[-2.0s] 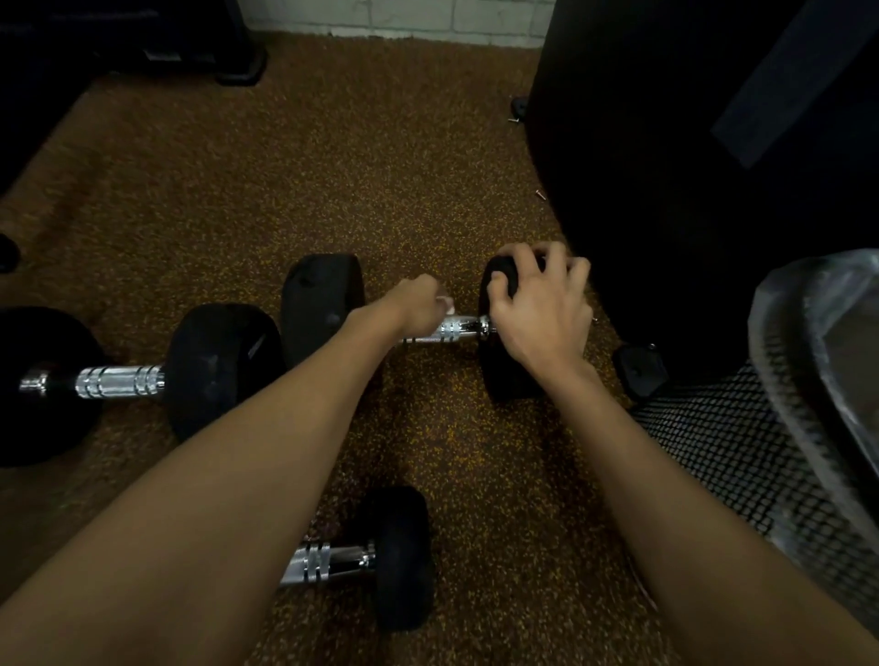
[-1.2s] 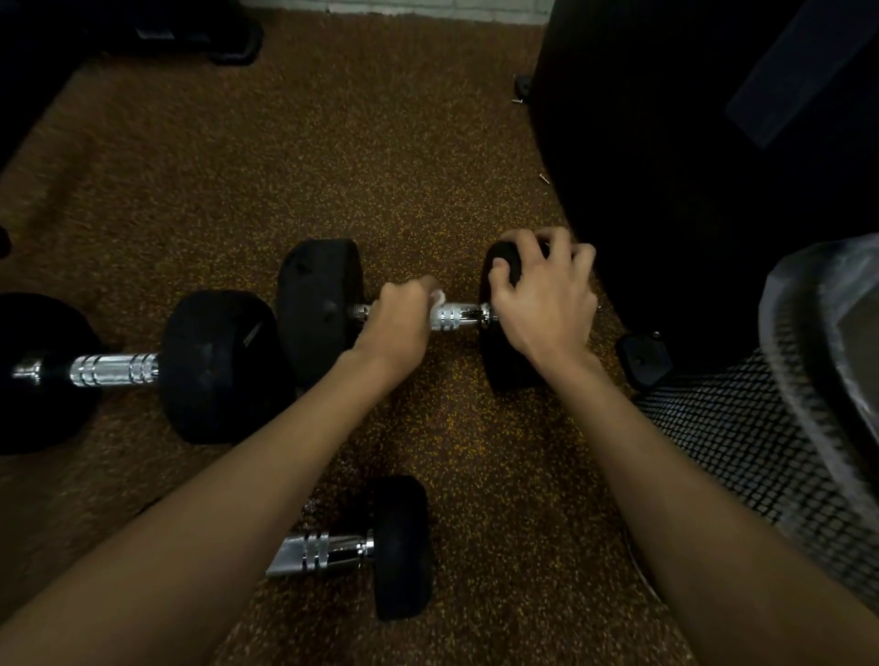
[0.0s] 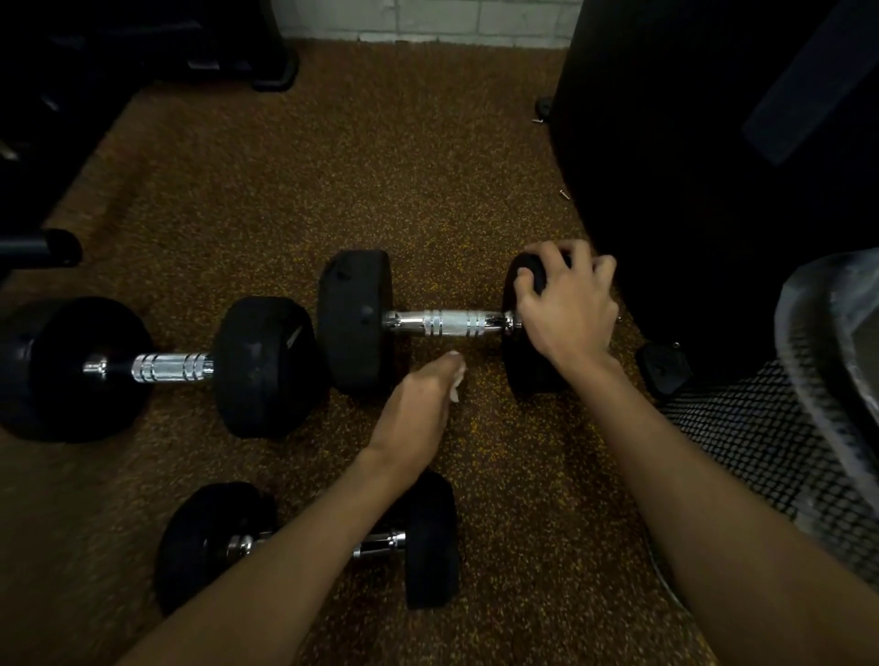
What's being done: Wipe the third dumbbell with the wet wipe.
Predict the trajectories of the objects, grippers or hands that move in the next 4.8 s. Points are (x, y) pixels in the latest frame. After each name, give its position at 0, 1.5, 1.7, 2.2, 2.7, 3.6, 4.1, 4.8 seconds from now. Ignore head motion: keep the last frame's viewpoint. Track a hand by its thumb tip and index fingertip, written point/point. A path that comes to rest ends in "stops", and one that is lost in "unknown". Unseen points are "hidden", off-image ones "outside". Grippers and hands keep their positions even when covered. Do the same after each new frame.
white wet wipe: (456, 378) (468, 325) (460, 302) (479, 316) stops
left hand: (452, 376)/(468, 360) (457, 329)/(469, 305) (422, 294)/(436, 275) (485, 307)/(473, 318) (501, 299)/(497, 308) (469, 309)/(479, 304) (459, 312)/(473, 296) (465, 306)/(473, 299)

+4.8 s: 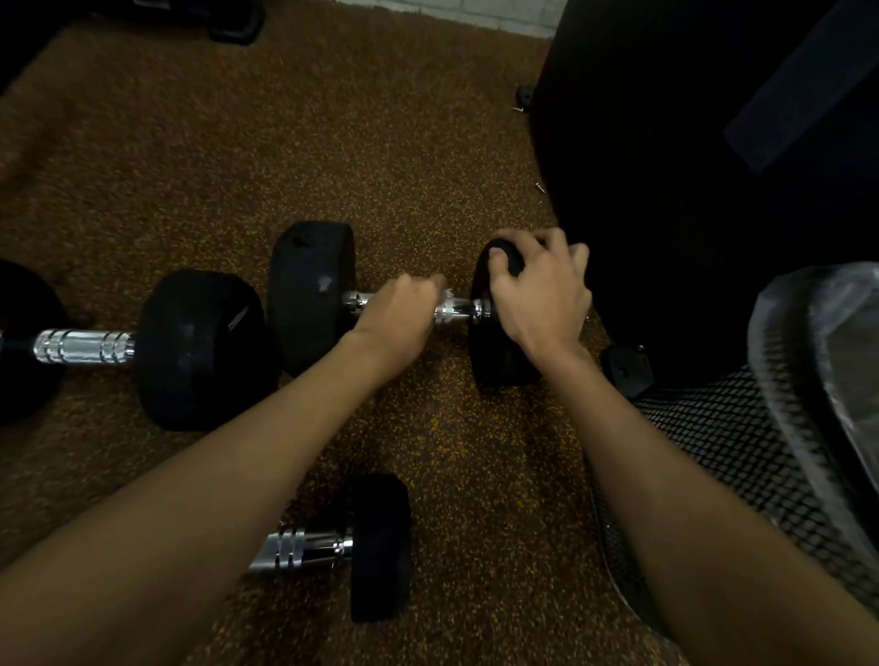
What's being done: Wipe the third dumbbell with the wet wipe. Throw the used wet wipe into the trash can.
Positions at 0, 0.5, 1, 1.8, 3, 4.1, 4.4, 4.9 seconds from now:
white wet wipe: (445, 305) (455, 299) (439, 311) (457, 321) (423, 296) (391, 320) (405, 390) (555, 283)
left hand: (432, 296)/(442, 289) (424, 307)/(465, 272) (447, 334)/(483, 284) (424, 312)/(454, 291) (395, 301)/(402, 248) (386, 361)/(394, 339) (385, 350)/(399, 344) (576, 237)/(594, 233)
right hand: (497, 247)/(502, 229) (498, 243)/(501, 227) (499, 241)/(502, 226) (499, 243)/(503, 225) (499, 241)/(504, 224) (494, 243)/(503, 236) (493, 263)/(497, 233) (585, 333)/(563, 297)

